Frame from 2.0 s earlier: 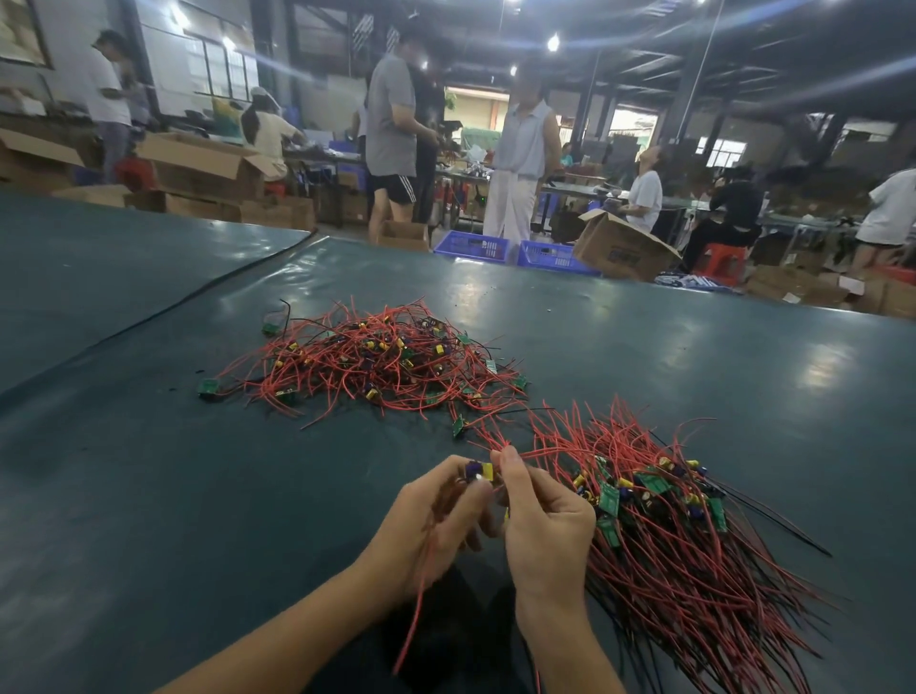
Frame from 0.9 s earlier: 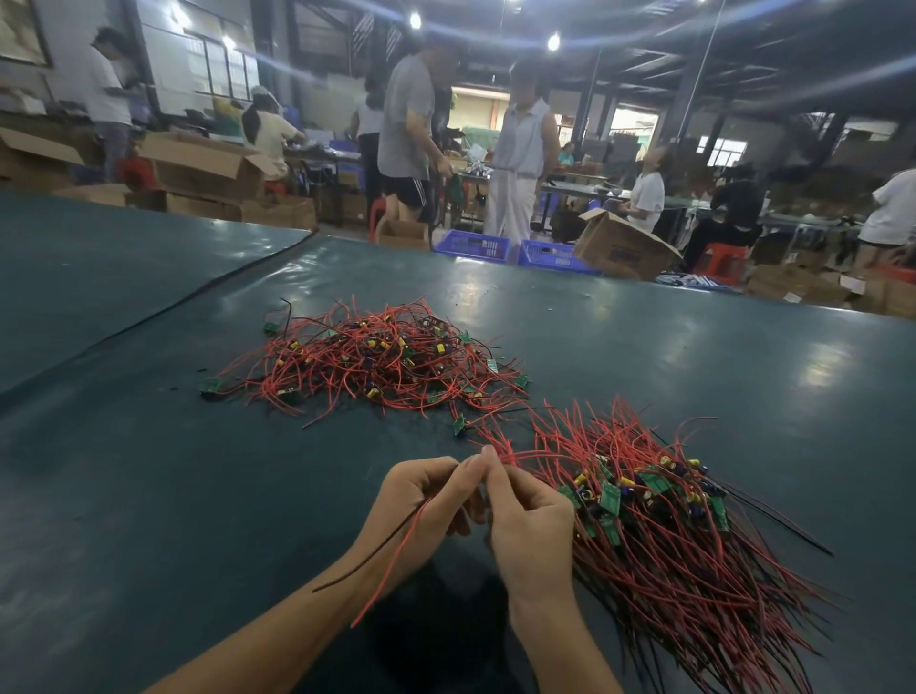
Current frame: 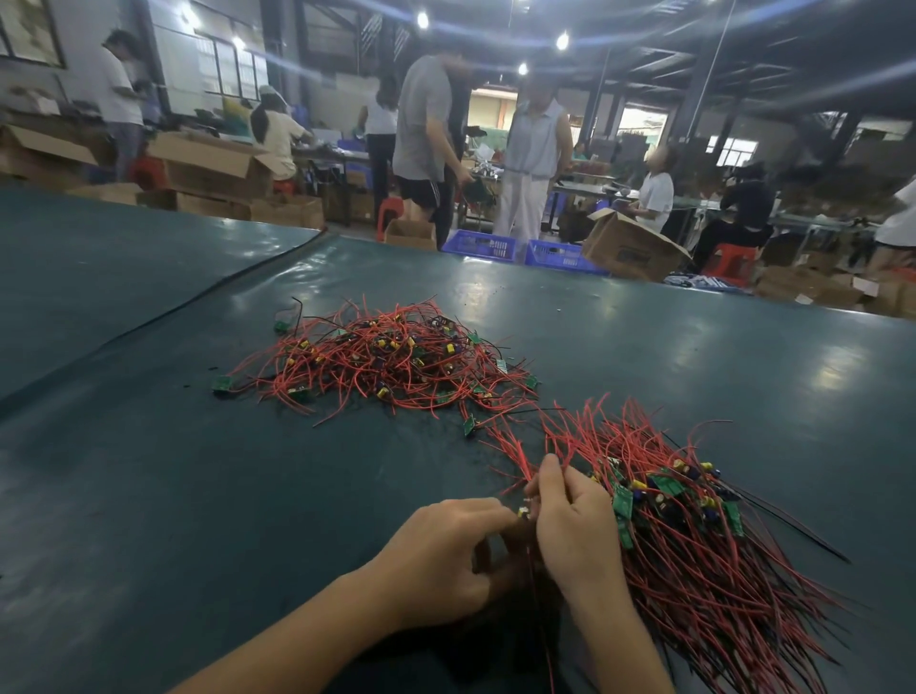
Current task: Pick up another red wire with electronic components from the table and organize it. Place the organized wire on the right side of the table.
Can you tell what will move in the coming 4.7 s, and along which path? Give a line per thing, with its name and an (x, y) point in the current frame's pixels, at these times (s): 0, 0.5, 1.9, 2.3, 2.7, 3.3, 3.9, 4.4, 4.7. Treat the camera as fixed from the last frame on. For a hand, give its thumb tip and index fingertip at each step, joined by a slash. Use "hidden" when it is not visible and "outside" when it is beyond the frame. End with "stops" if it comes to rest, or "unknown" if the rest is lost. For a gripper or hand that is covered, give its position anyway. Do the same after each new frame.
red wire with small circuit board: hidden hidden (409, 411) (423, 394) (478, 421) (473, 478) (451, 465) (452, 475) (455, 476)
left hand: (526, 558)/(523, 543) (396, 439)/(395, 410) (417, 412)/(417, 405) (429, 391)/(430, 395) (435, 358)/(464, 361) (447, 425)/(458, 429) (482, 465)/(464, 477) (483, 461)/(463, 511) (488, 464)/(471, 515)
right hand: (546, 453)/(524, 499) (526, 469)/(543, 443) (496, 475)/(498, 459) (494, 475)/(497, 459) (474, 477)/(488, 457) (503, 460)/(525, 454) (480, 466)/(466, 458) (509, 450)/(507, 468) (584, 442)/(583, 453)

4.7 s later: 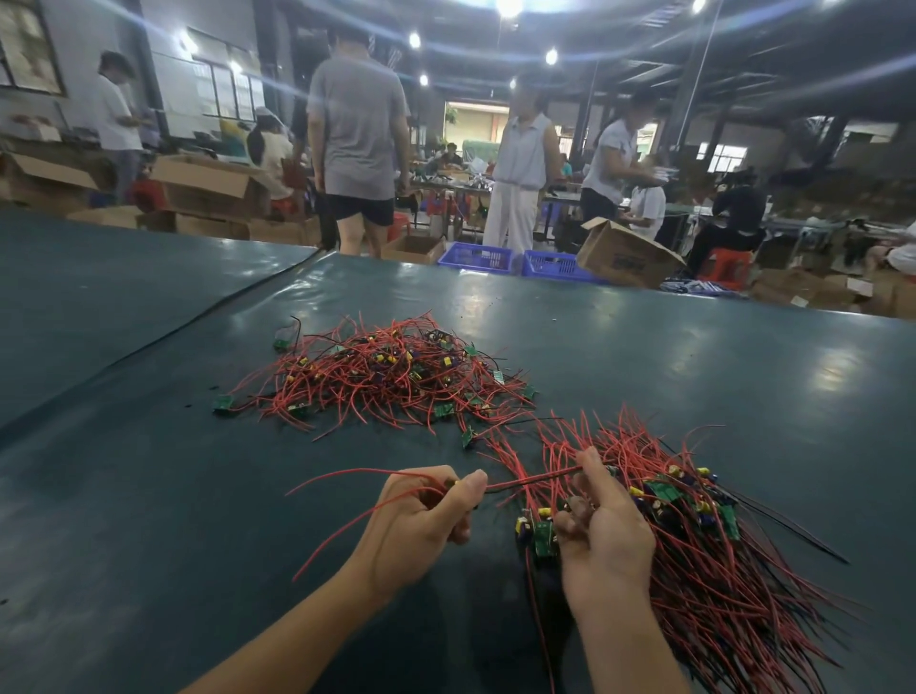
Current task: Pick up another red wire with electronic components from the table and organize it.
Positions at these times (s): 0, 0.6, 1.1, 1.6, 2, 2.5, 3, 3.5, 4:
red wire with small circuit board: (452, 488) (448, 487) (416, 453) (406, 443) (465, 494) (497, 468) (465, 485) (475, 495) (474, 491)
left hand: (483, 476)/(468, 527) (483, 471)/(468, 520) (406, 424)/(427, 437) (433, 439)/(449, 427) (498, 506)/(495, 498) (514, 516)/(492, 532) (481, 474)/(489, 517) (487, 478)/(473, 532) (486, 478)/(476, 529)
right hand: (578, 451)/(578, 462) (556, 450)/(545, 466) (553, 451)/(547, 474) (632, 439)/(531, 446) (472, 473)/(463, 527) (510, 459)/(484, 456) (480, 470)/(459, 481) (571, 451)/(553, 456) (482, 468)/(466, 482)

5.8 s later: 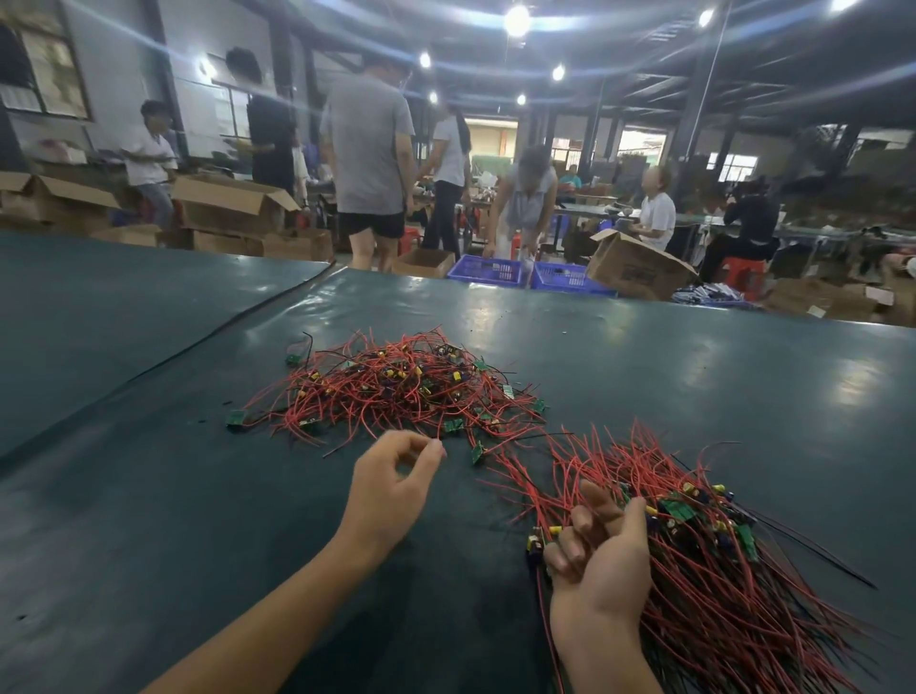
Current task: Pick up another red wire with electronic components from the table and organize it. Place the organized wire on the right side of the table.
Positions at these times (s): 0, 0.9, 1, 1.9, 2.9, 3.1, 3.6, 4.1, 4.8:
red wire with small circuit board: hidden (417, 384) (419, 390) (493, 477) (425, 471) (430, 480) (459, 511) (479, 504) (485, 505)
left hand: (437, 445)/(443, 461) (432, 411)/(425, 386) (435, 412)/(420, 393) (509, 543)/(527, 523) (413, 444)/(444, 437) (419, 448)/(456, 445) (460, 472)/(491, 488) (492, 507)/(487, 494) (469, 483)/(481, 487)
right hand: (628, 491)/(590, 507) (615, 484)/(567, 485) (613, 484)/(565, 486) (524, 477)/(499, 486) (487, 496)/(486, 481) (481, 493)/(474, 489) (488, 487)/(465, 510) (507, 485)/(489, 525) (505, 479)/(481, 510)

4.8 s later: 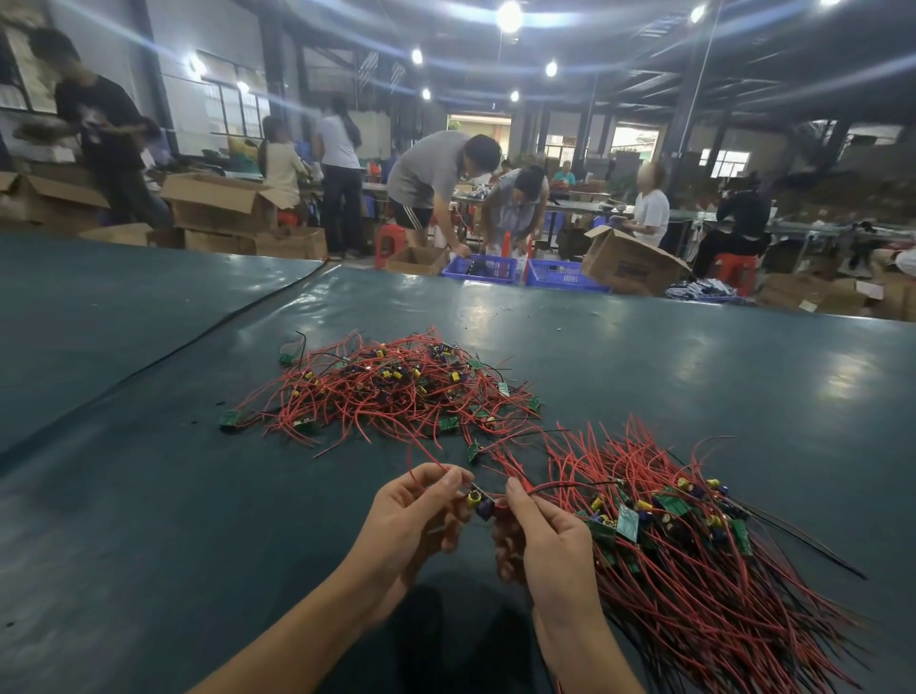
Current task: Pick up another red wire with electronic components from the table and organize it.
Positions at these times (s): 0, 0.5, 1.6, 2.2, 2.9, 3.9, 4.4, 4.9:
red wire with small circuit board: (481, 504) (473, 487) (484, 507) (482, 513) (489, 519) (426, 457) (455, 496) (453, 496)
left hand: (465, 482)/(477, 486) (471, 481)/(447, 477) (490, 480)/(504, 529) (491, 492)/(486, 549) (510, 497)/(490, 551) (428, 447)/(444, 464) (464, 458)/(498, 507) (467, 484)/(483, 523)
right hand: (501, 477)/(478, 509) (508, 472)/(483, 500) (490, 489)/(473, 502) (566, 461)/(555, 470) (526, 470)/(514, 490) (562, 456)/(520, 471) (479, 495)/(466, 486) (476, 488)/(468, 512)

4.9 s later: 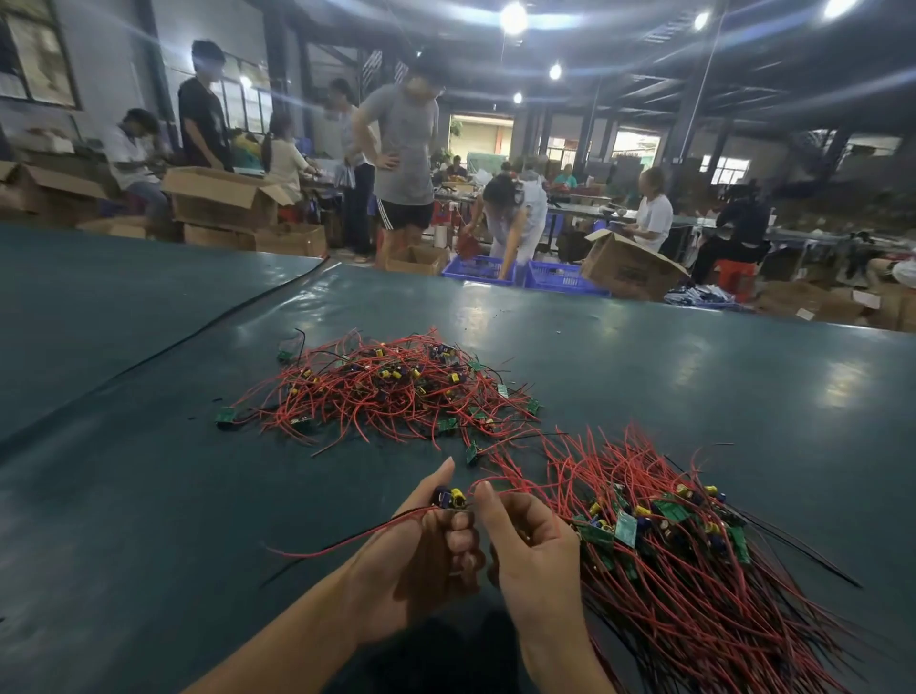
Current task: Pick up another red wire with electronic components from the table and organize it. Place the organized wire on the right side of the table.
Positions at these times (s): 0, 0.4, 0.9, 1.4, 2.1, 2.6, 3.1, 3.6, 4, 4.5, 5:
red wire with small circuit board: (451, 498) (463, 498) (466, 504) (487, 520) (475, 510) (487, 534) (464, 500) (562, 492) hidden hidden hidden
red wire with small circuit board: (472, 454) (472, 454) (472, 454) (472, 454) (472, 454) (472, 454) (472, 454) (472, 454) (472, 454) (467, 454) (413, 465)
left hand: (465, 486)/(480, 525) (476, 522)/(493, 541) (469, 475)/(497, 528) (498, 490)/(494, 543) (487, 490)/(491, 539) (501, 516)/(495, 566) (470, 476)/(480, 539) (433, 449)/(481, 532) (432, 443)/(432, 435) (475, 457)/(471, 435) (406, 458)/(417, 443)
right hand: (475, 491)/(466, 515) (485, 486)/(478, 505) (490, 483)/(470, 489) (491, 486)/(473, 495) (532, 469)/(507, 496) (557, 472)/(535, 486) (487, 481)/(474, 535) (588, 483)/(558, 522) (633, 484)/(572, 487) (612, 481)/(557, 491) (581, 471)/(531, 488)

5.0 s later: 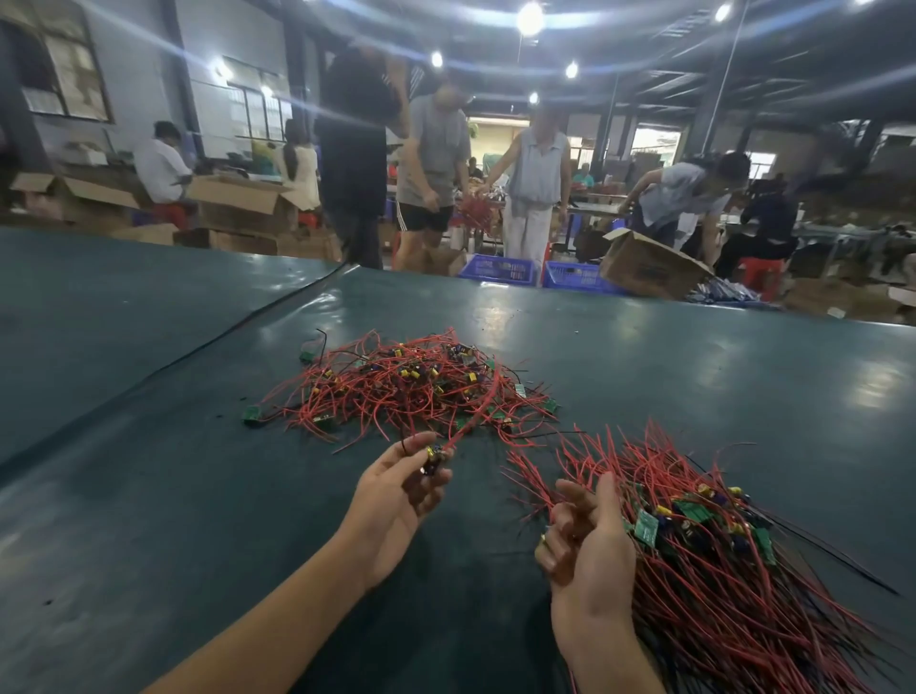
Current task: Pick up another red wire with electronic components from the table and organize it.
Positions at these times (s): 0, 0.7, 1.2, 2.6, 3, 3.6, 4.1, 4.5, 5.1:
red wire with small circuit board: (432, 461) (498, 503) (488, 508) (440, 458) (477, 503) (486, 492) (469, 486) stops
left hand: (425, 455)/(436, 441) (454, 461)/(452, 483) (498, 484)/(498, 523) (443, 447)/(461, 476) (488, 478)/(488, 532) (512, 500)/(520, 530) (483, 482)/(485, 530) (488, 474)/(495, 521) (484, 476)/(482, 523)
right hand: (600, 469)/(550, 485) (528, 478)/(500, 487) (552, 472)/(524, 477) (656, 471)/(567, 458) (492, 485)/(469, 526) (519, 478)/(488, 511) (599, 462)/(565, 473) (543, 467)/(512, 509) (604, 460)/(571, 471)

